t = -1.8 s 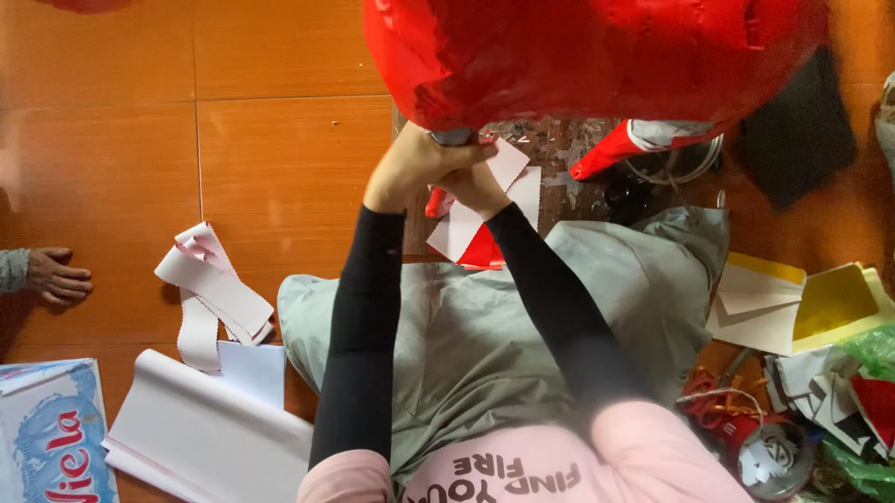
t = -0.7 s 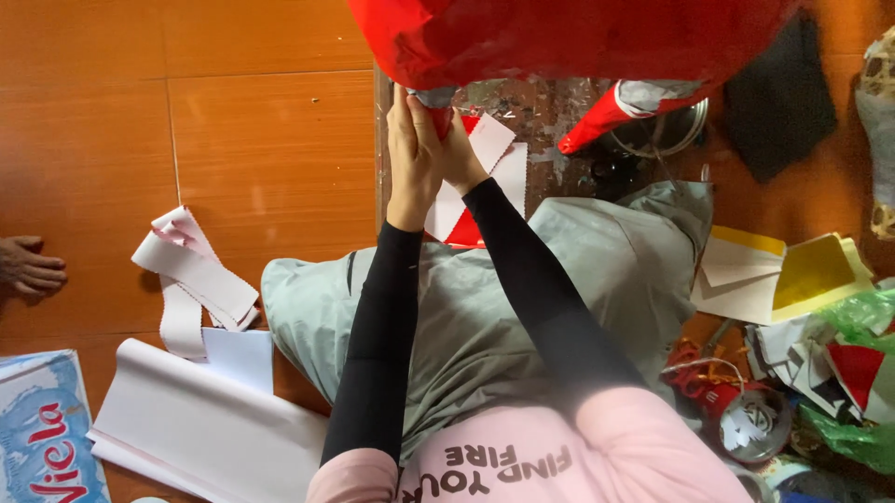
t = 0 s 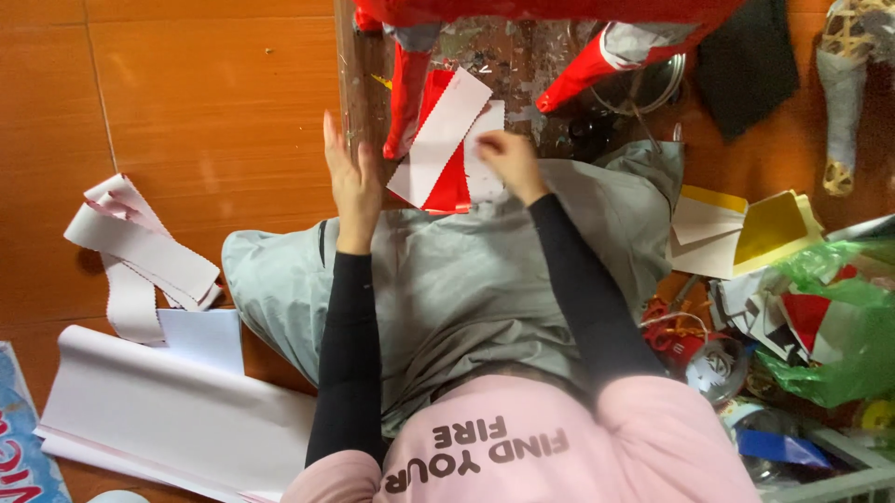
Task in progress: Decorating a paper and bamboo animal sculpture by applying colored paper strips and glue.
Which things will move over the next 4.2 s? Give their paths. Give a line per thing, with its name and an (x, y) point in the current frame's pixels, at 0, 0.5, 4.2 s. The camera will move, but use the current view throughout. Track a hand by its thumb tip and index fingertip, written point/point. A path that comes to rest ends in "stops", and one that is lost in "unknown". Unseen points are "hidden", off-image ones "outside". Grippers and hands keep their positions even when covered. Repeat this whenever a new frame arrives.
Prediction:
red paper-covered horse sculpture: (538, 17) (551, 5) outside
left hand: (365, 144)/(332, 116) (377, 175)/(357, 152) (314, 182)/(310, 182)
right hand: (478, 147)/(476, 135) (555, 81)/(623, 64) unknown

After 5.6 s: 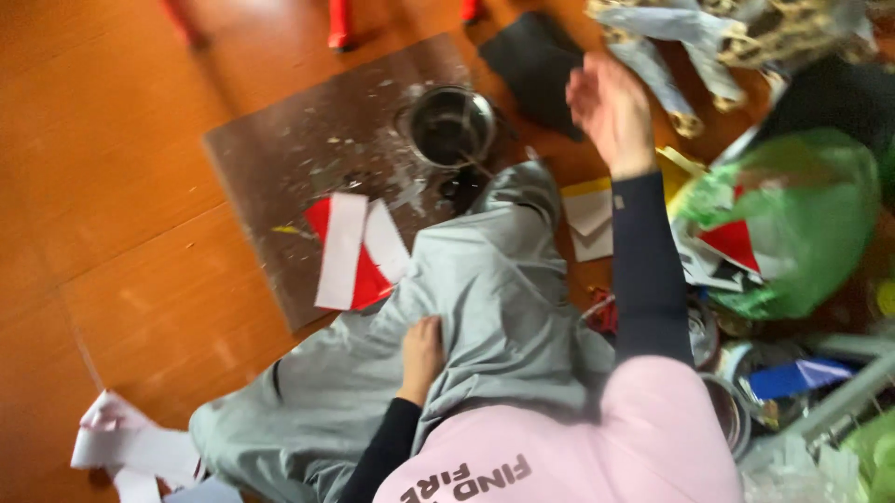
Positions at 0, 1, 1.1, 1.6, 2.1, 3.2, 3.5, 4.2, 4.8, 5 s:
grey paper and bamboo horse frame: hidden outside outside (414, 164) (356, 146) (301, 149) (300, 160) (289, 174) (309, 154) (319, 152)
left hand: (437, 334)/(438, 315) (451, 316)/(454, 299) (455, 312)/(457, 299) (292, 267)/(255, 258) (249, 277)/(227, 282) (170, 263)/(148, 241) (159, 225)/(162, 215) (157, 252)/(156, 243) (287, 274)/(262, 271) (287, 267)/(268, 267)
right hand: (608, 70)/(590, 60) outside outside (545, 184)/(504, 129) (423, 207)/(410, 184) (377, 207)/(377, 203) (385, 216)/(386, 214) (376, 200)/(382, 201) (392, 200)/(399, 180) (416, 198)/(423, 177)

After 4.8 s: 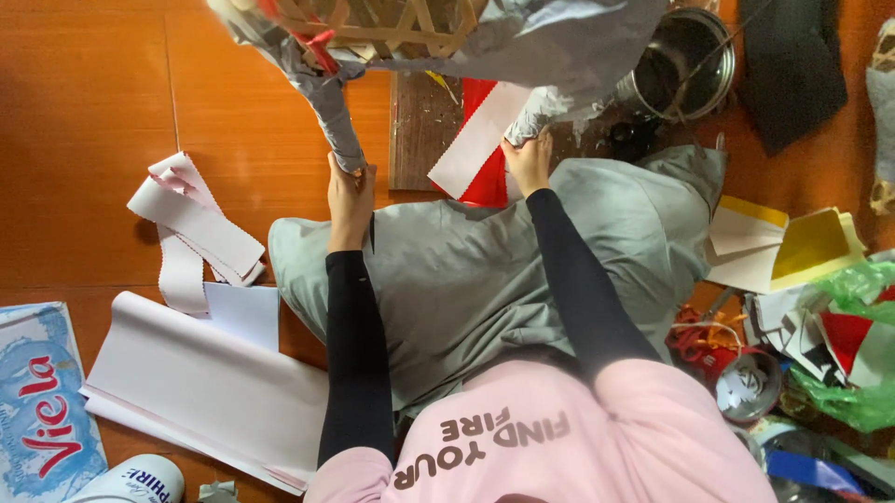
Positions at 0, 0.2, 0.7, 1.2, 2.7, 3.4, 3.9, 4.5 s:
grey paper and bamboo horse frame: (447, 35) (458, 39) (482, 42) (475, 45) (339, 76) stops
black paper square: (792, 77) (792, 77) (792, 77) (792, 77) (792, 77) (792, 77) (800, 97) (812, 125)
left hand: (372, 164)/(349, 147) (375, 157)/(356, 147) (375, 152)/(361, 141) (380, 161)/(338, 124) (494, 323)/(500, 313) (411, 242)/(416, 234) (509, 271)/(511, 266) (498, 272)/(493, 276)
right hand: (503, 135)/(522, 118) (525, 145)/(545, 126) (512, 137)/(550, 116) (547, 143)/(564, 107) (430, 147)/(412, 142) (709, 189)/(693, 202) (778, 276)/(779, 277) (752, 174)/(764, 165)

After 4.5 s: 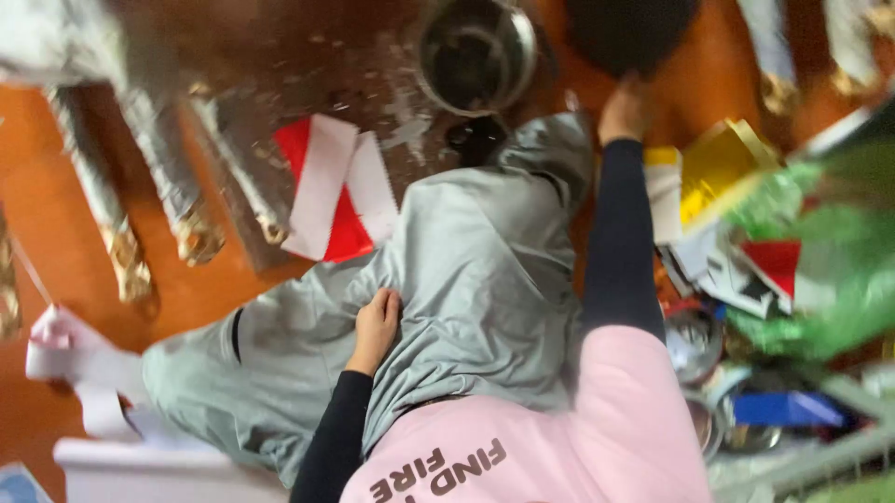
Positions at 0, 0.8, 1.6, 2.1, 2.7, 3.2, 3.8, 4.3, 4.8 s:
grey paper and bamboo horse frame: (105, 70) (105, 70) (105, 70) (105, 70) (105, 70) (105, 70) (105, 70) (105, 70) (189, 147)
long red and white paper strip: (87, 370) (87, 370) (157, 380) (159, 367) (157, 439) (278, 350) (255, 384) (501, 267) (475, 268)
black paper square: (632, 28) (548, 89) (450, 177) stops
left hand: (395, 293)/(395, 298) (417, 268)/(418, 268) (211, 362)/(184, 371) (200, 365)/(200, 364) (240, 407)/(231, 401) (263, 370)/(232, 353) (239, 407)/(184, 389) (382, 350)/(385, 308) (220, 199)/(258, 181)
right hand: (620, 91)/(630, 76) (598, 86)/(610, 86) (545, 101)/(543, 102) (547, 105)/(547, 103) (349, 348)/(288, 308) (346, 302)/(328, 297) (365, 329)/(350, 333) (720, 260)/(720, 233) (656, 176)/(681, 136)

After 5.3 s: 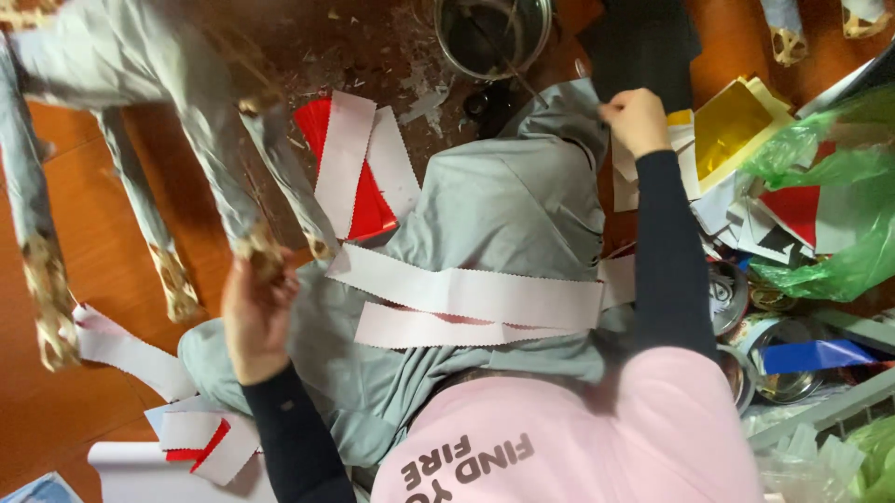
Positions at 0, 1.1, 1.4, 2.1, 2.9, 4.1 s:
grey paper and bamboo horse frame: (147, 77) (121, 204) stops
black paper square: (643, 67) (498, 159) (345, 245) (312, 269) (338, 266) (477, 225)
left hand: (236, 262)/(262, 244) (406, 293)/(408, 261) (387, 280)/(397, 249) (341, 293)/(344, 264) (335, 297)/(356, 274) (460, 227)/(478, 203)
right hand: (599, 111)/(605, 110) (492, 205)/(494, 207) (395, 298)/(400, 295) (362, 301)/(376, 301) (397, 240)/(388, 239) (523, 214)/(516, 207)

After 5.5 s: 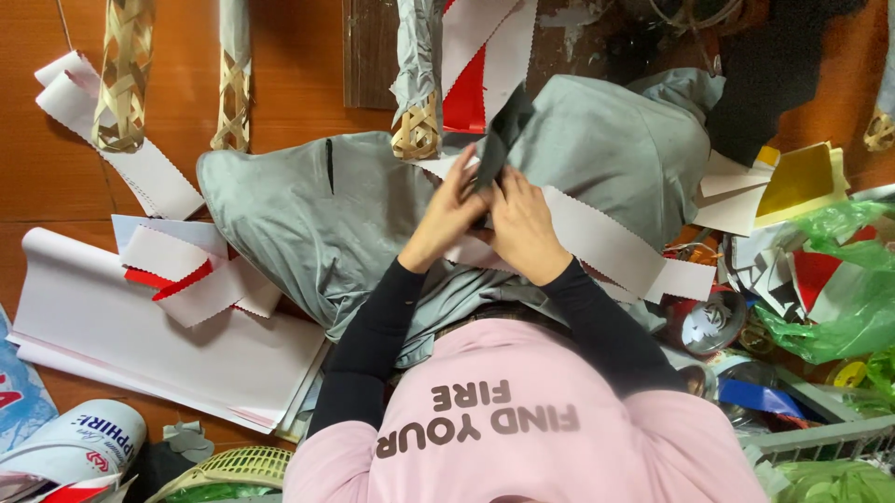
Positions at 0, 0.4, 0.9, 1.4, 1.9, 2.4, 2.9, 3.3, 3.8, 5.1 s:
grey paper and bamboo horse frame: (336, 42) (336, 42) (336, 42) (336, 42) (336, 42) outside outside (335, 2) (396, 62) (456, 51)
long red and white paper strip: (587, 240) (587, 240) (587, 240) (587, 240) (587, 240) (587, 240) (587, 240) (587, 240) (492, 251) (586, 254)
black paper square: (501, 137) (508, 133) (503, 135) (437, 156) (395, 133) (401, 149) (427, 158) (446, 178) (448, 161) (430, 159)
left hand: (498, 211)/(476, 147) (421, 159)/(435, 142) (414, 160)/(430, 138) (379, 168)/(404, 158) (378, 167)/(405, 149) (412, 154)/(400, 135) (420, 125)/(390, 107) (452, 126)/(433, 85) (453, 123)/(439, 84) (440, 116)/(436, 84)
right hand: (474, 229)/(489, 168) (527, 184)/(528, 174) (525, 184)/(531, 160) (505, 165)/(502, 137) (434, 140)/(439, 132) (427, 133)/(439, 135) (436, 128)/(445, 129) (444, 129)/(445, 124) (471, 215)/(458, 201) (446, 130)/(442, 119)

